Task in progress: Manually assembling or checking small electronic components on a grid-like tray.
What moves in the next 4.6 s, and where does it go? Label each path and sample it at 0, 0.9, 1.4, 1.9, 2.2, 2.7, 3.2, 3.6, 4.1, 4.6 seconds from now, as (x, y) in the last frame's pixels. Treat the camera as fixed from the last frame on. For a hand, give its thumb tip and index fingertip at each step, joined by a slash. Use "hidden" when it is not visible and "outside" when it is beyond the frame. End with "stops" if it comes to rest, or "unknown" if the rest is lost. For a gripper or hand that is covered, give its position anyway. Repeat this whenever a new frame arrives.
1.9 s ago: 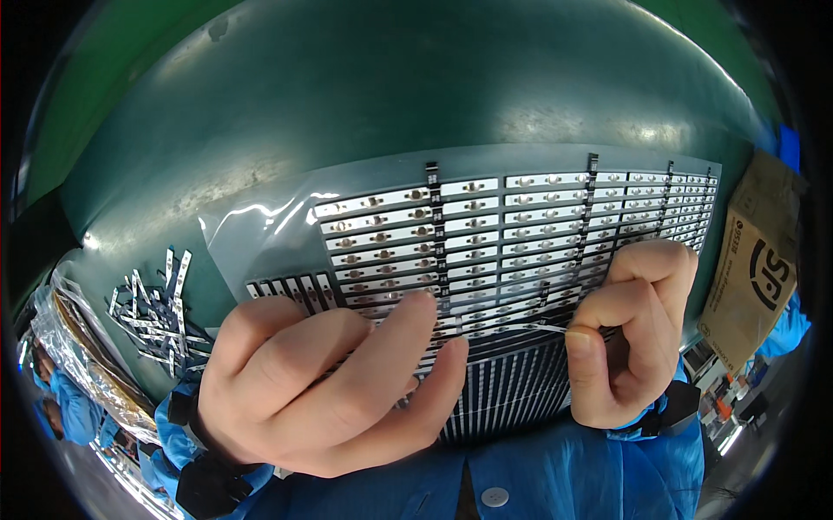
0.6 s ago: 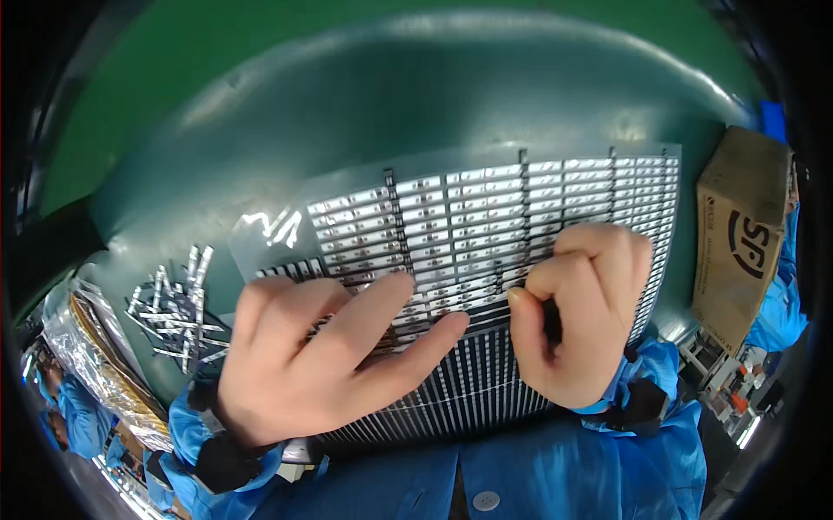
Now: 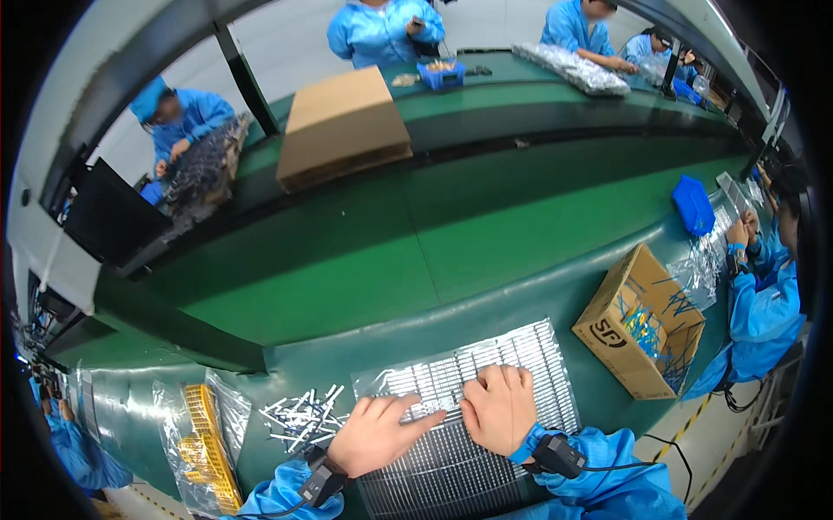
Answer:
thin white LED strip: hidden hidden hidden hidden hidden (325, 411) (382, 465) (432, 488) (443, 499) (454, 507)
left hand: (415, 433)/(443, 414) (427, 431)/(439, 404) (370, 435)/(370, 405) (330, 429)/(323, 423) (319, 412)/(314, 411) (305, 410)/(304, 412) (392, 467)/(375, 461) (442, 492)/(431, 488) (447, 500)/(450, 493) (457, 510)/(461, 503)
right hand: (465, 405)/(469, 394) (454, 389)/(471, 375) (454, 386)/(470, 374) (465, 408)/(481, 390) (483, 421)/(493, 410) (477, 431)/(485, 427) (440, 481)/(435, 467) (461, 488)/(464, 482) (484, 494)/(484, 492) (495, 504)/(497, 501)

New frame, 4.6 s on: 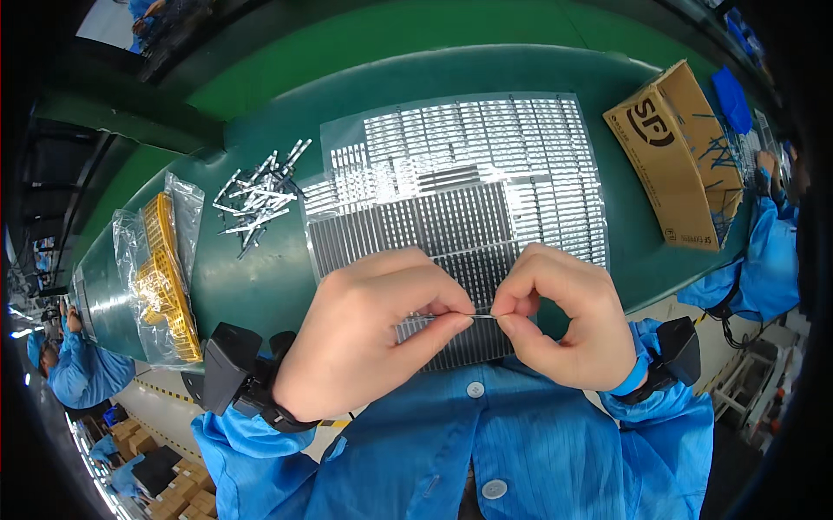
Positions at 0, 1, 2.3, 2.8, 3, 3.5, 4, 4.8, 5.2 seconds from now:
thin white LED strip: (445, 316) hidden (462, 282) (456, 258) (478, 191) (477, 205) (467, 197) (463, 195) (460, 191)
left hand: (449, 322)/(457, 309) (461, 356)/(469, 347) (435, 288)/(453, 218) (410, 254)/(427, 203) (376, 204)/(388, 175) (388, 212)/(416, 194) (395, 221)/(420, 199) stops
right hand: (505, 322)/(510, 312) (510, 319)/(512, 307) (534, 273)/(546, 255) (486, 281)/(482, 263) (513, 212)/(516, 202) (502, 199)/(511, 200) (497, 206)/(506, 201) (492, 203)/(501, 197) (483, 191)/(500, 194)

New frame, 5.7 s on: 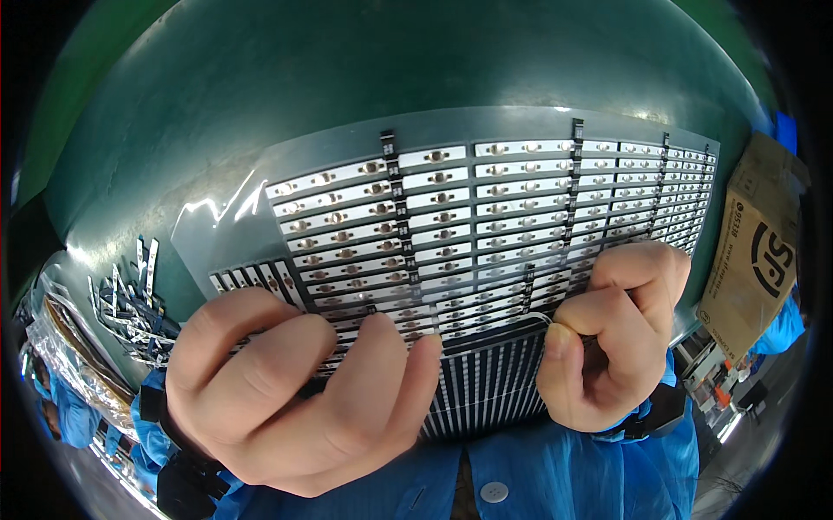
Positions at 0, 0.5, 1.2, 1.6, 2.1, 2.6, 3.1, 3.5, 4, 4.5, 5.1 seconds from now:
left hand: (388, 375)/(419, 353) (406, 374)/(415, 344) (403, 361)/(437, 344) (390, 362)/(450, 325) (411, 383)/(440, 333) (417, 397)/(433, 340) (424, 399)/(442, 334) (410, 393)/(436, 336) (416, 382)/(453, 321) (384, 389)/(476, 350) (189, 330)/(179, 320)
right hand: (547, 337)/(564, 326) (545, 326)/(566, 314) (547, 314)/(565, 310) (552, 304)/(566, 306) (555, 308)/(588, 326) (568, 310)/(584, 299) (559, 301)/(576, 290) (561, 299)/(573, 290) (555, 297)/(576, 288) (535, 270)/(567, 273) (554, 334)/(563, 330)

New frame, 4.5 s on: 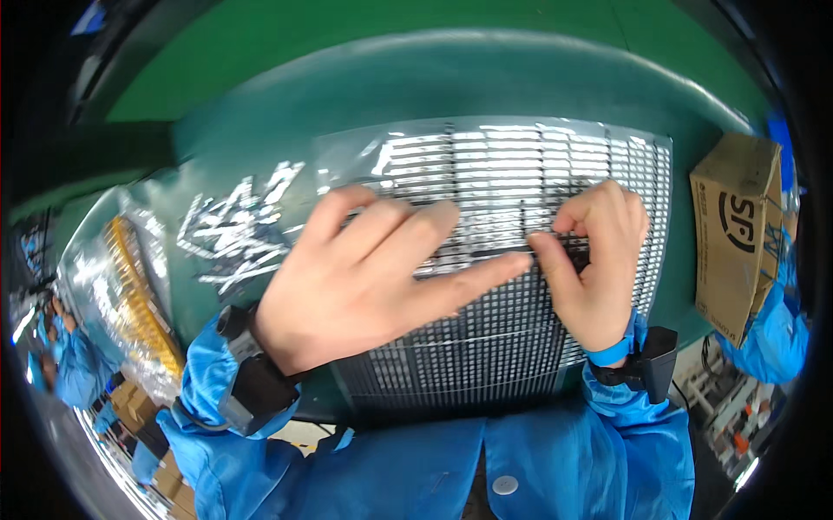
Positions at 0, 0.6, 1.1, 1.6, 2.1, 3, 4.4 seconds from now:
thin white LED strip: hidden hidden hidden hidden hidden (277, 334) (470, 351)
left hand: (426, 315)/(497, 257) (280, 250)/(282, 232) (285, 231)/(282, 223) (286, 224)/(286, 215) (296, 224)/(287, 218) (314, 327)/(300, 328) (245, 250)/(224, 224)
right hand: (541, 236)/(561, 230) (559, 288)/(561, 270) (490, 361)/(491, 297) (497, 358)/(501, 295) (497, 357)/(506, 307) (511, 374)/(518, 341) (516, 360)/(521, 362)

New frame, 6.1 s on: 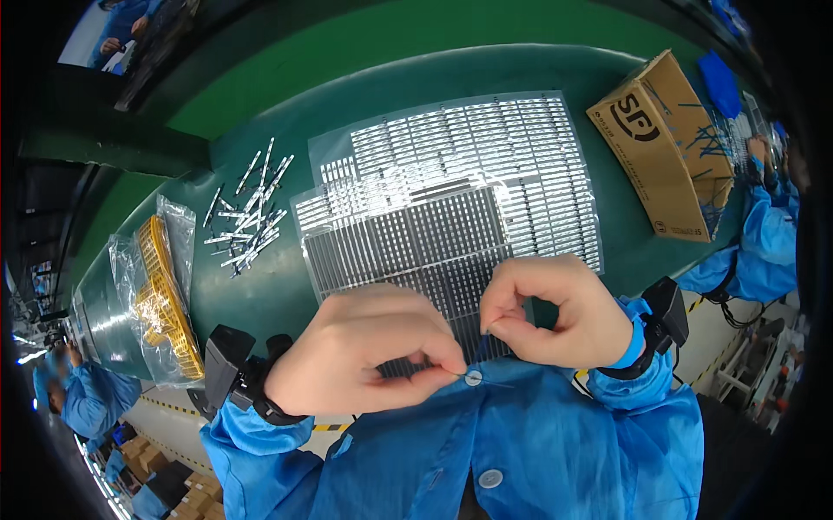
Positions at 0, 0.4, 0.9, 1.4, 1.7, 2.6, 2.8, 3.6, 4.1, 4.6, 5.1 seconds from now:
thin white LED strip: hidden hidden (417, 280) (446, 259) (449, 261) (446, 253) (439, 258) (487, 212) (466, 223) stops
blue adhesive backing strip: (479, 352) (479, 338) (744, 169) (719, 146) hidden hidden hidden hidden hidden hidden hidden
left hand: (445, 373)/(449, 363) (429, 376)/(449, 366) (402, 290)/(407, 280) (398, 279)/(404, 266) (403, 271)/(409, 257) (422, 262)/(434, 214) (422, 265)/(435, 218) (374, 246)/(394, 219) (382, 233)/(415, 220) (384, 235)/(416, 223) (381, 246)/(415, 225)
right hand: (498, 337)/(495, 329) (516, 323)/(524, 313) (742, 162)/(742, 158) (741, 165)/(733, 149) (763, 160)/(760, 130) (463, 243)/(474, 233) (463, 247)/(475, 239) (508, 192)/(513, 196) (492, 216)/(500, 208) stops

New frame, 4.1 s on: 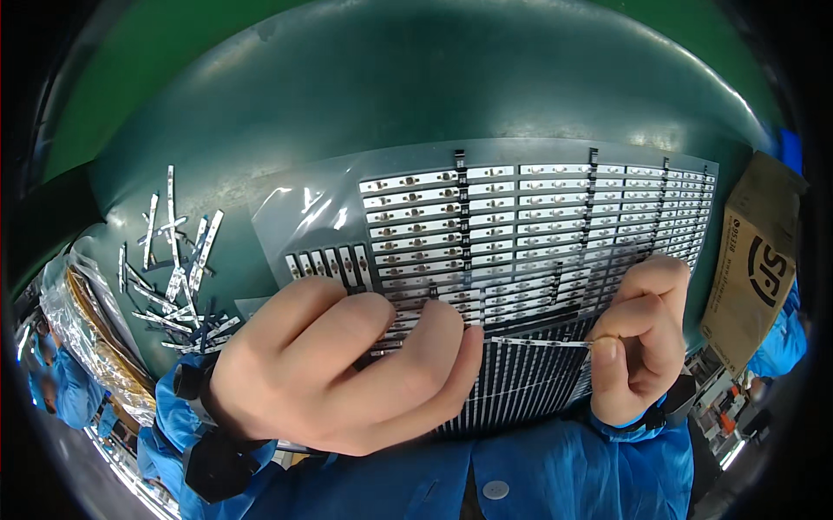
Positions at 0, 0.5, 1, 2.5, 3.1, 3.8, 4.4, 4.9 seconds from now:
thin white LED strip: (538, 342) (535, 341) (532, 340) (515, 327) (506, 316) (522, 302) (533, 283) hidden
left hand: (403, 334)/(466, 339) (409, 346)/(467, 343) (402, 353)/(464, 346) (391, 351)/(452, 344) (402, 343)/(475, 344) (405, 331)/(479, 319) (364, 352)/(454, 335) (213, 294)/(198, 286)
right hand: (577, 347)/(590, 335) (571, 348)/(585, 335) (570, 343)/(584, 331) (567, 328)/(581, 315) (560, 307)/(576, 308) (585, 289)/(616, 304) (580, 266)/(611, 265) (605, 280)/(614, 262)

